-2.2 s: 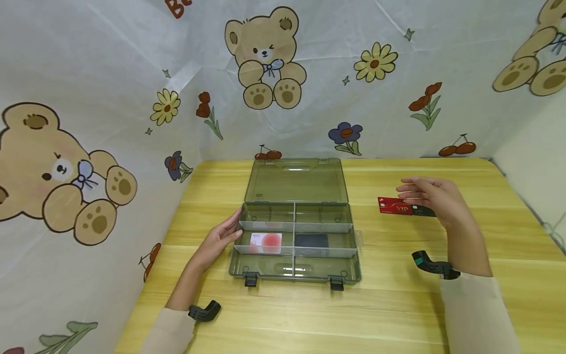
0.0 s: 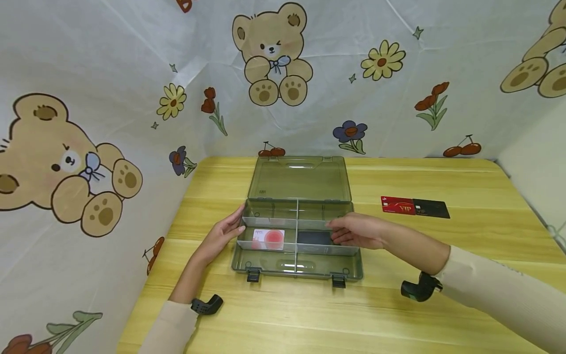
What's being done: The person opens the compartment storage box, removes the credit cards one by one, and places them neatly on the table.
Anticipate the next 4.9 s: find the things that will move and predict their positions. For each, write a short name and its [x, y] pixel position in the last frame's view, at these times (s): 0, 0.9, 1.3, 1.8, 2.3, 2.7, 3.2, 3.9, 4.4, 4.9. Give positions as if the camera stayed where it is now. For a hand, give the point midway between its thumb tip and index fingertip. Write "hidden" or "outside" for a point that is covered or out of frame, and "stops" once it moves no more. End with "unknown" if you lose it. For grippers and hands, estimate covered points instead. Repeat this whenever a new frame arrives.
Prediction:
plain black card: [314, 241] [315, 241] [314, 240] [314, 238] [314, 237] [313, 237] [313, 235] [319, 230] [325, 230] [330, 227]
right hand: [332, 230] [334, 230] [335, 232] [335, 230] [333, 231] [329, 232] [328, 230] [336, 224] [344, 225] [351, 223]

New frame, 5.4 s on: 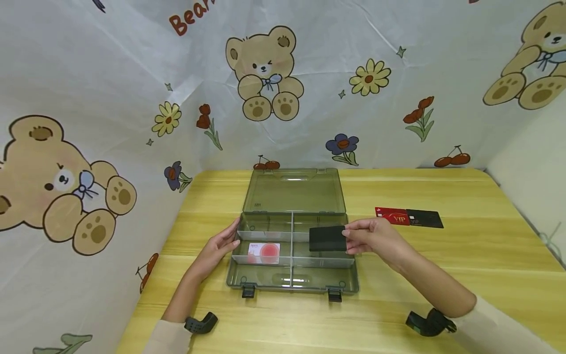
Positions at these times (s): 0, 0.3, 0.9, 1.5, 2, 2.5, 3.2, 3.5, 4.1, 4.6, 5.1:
plain black card: [328, 238] [333, 237] [350, 236] [367, 233] [383, 234] [390, 234] [396, 234] stops
right hand: [348, 234] [354, 233] [372, 233] [392, 231] [409, 233] [416, 235] [422, 233] [421, 233] [416, 230] stops

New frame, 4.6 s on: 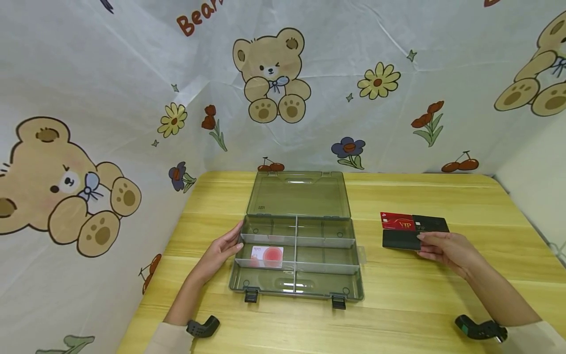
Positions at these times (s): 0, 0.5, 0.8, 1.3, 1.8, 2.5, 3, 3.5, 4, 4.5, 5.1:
right hand: [423, 238] [424, 238] [424, 239] [424, 241] [426, 242] [428, 240] [428, 238] [429, 237] [423, 240] [414, 248] [417, 249]

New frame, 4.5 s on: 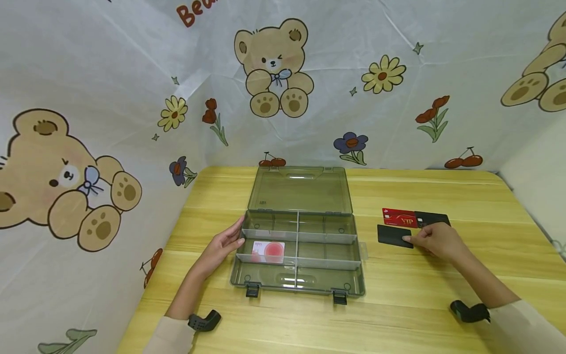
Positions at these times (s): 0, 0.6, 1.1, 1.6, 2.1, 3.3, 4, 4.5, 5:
right hand: [416, 245] [419, 246] [424, 245] [425, 243] [428, 238] [356, 228] [309, 228] [295, 224] [288, 231]

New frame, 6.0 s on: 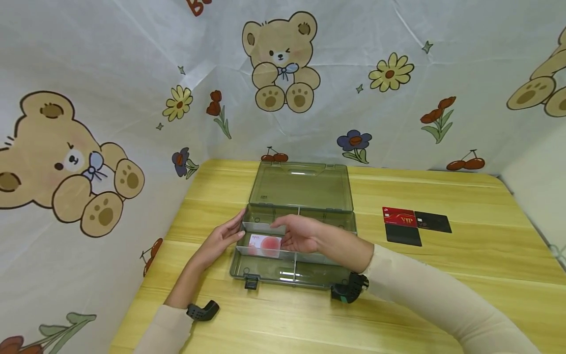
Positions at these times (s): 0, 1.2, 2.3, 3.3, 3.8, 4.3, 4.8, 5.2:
white card with red circles: [264, 246] [258, 245] [256, 241] [254, 239] [254, 237] [263, 234] [274, 233] [286, 233]
right hand: [279, 232] [277, 234] [271, 236] [265, 234] [265, 235] [275, 233] [290, 232] [304, 232]

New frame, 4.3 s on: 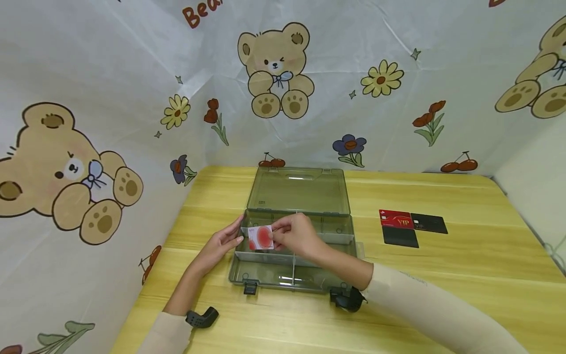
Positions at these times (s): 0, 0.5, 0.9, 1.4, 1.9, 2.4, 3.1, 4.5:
white card with red circles: [261, 238] [272, 236] [283, 237] [295, 242] [314, 240] [334, 236] [364, 233] [412, 235]
right hand: [272, 237] [288, 236] [301, 234] [314, 235] [332, 234] [355, 230] [385, 230] [438, 235]

